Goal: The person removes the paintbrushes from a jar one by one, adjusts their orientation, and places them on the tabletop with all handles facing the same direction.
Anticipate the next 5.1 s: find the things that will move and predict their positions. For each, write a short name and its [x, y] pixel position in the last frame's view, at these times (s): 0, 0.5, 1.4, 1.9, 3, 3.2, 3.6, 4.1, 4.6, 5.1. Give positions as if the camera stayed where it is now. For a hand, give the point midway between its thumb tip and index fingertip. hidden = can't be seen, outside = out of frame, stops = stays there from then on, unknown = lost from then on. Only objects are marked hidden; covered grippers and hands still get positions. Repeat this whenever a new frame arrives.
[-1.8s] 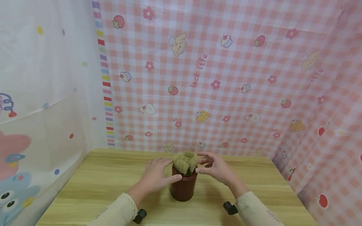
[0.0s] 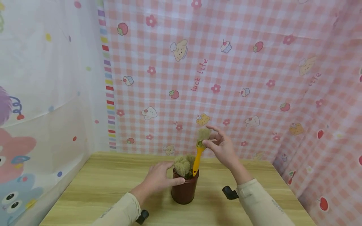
yellow-handled paintbrush: [200, 151] [210, 152] [209, 169] [208, 172] [202, 189] [202, 192] [200, 194] [200, 197] stops
right hand: [202, 132] [213, 133] [209, 150] [208, 152] [201, 166] [200, 168] [199, 170] [198, 173] [199, 176] [199, 177]

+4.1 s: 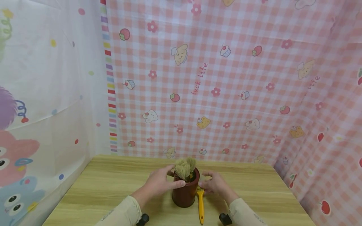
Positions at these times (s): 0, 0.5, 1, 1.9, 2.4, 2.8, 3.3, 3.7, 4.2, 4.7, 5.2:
right hand: [199, 176] [200, 179] [200, 180] [203, 175] [197, 159] [193, 159] [188, 161] [186, 161] [186, 161] [186, 161] [189, 158]

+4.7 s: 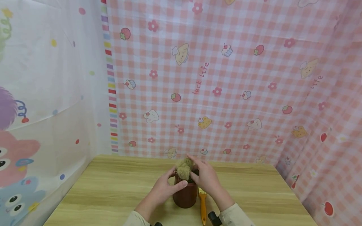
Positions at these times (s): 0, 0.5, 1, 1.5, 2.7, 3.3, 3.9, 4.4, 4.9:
yellow-handled paintbrush: [190, 167] [192, 168] [191, 169] [194, 165] [199, 161] [204, 158] [212, 155] [217, 155] [217, 159]
right hand: [187, 161] [190, 158] [192, 156] [195, 151] [202, 147] [211, 144] [220, 141] [224, 141] [225, 143]

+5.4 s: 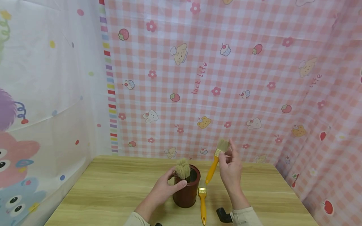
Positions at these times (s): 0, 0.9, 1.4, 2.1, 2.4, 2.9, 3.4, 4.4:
yellow-handled paintbrush: [216, 161] [215, 165] [214, 169] [214, 182] [215, 186] [214, 192] [213, 196] [211, 201]
right hand: [223, 144] [219, 147] [217, 150] [214, 159] [214, 164] [213, 170] [212, 174] [210, 179]

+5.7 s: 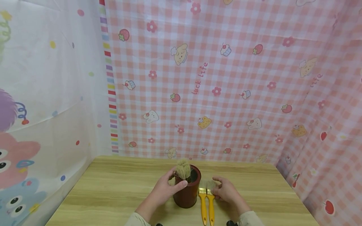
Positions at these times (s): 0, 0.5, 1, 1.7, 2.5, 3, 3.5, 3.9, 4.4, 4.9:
narrow yellow-handled paintbrush: hidden hidden hidden [186, 169] [190, 169] [194, 166] [208, 157] [215, 167] [222, 177] [224, 185]
right hand: [210, 181] [208, 168] [193, 163] [186, 166] [187, 160] [191, 151] [209, 138] [215, 145] [219, 154] [220, 163]

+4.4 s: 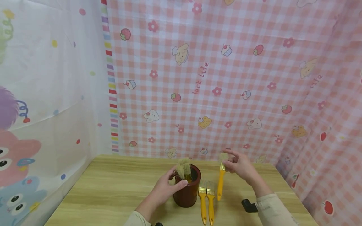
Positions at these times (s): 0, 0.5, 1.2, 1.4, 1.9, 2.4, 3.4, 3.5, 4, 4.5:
narrow yellow-handled paintbrush: [222, 176] [223, 185] [219, 202] stops
right hand: [219, 154] [220, 162] [216, 178] [215, 180] [215, 181] [214, 183] [214, 183] [214, 182] [216, 177] [202, 158]

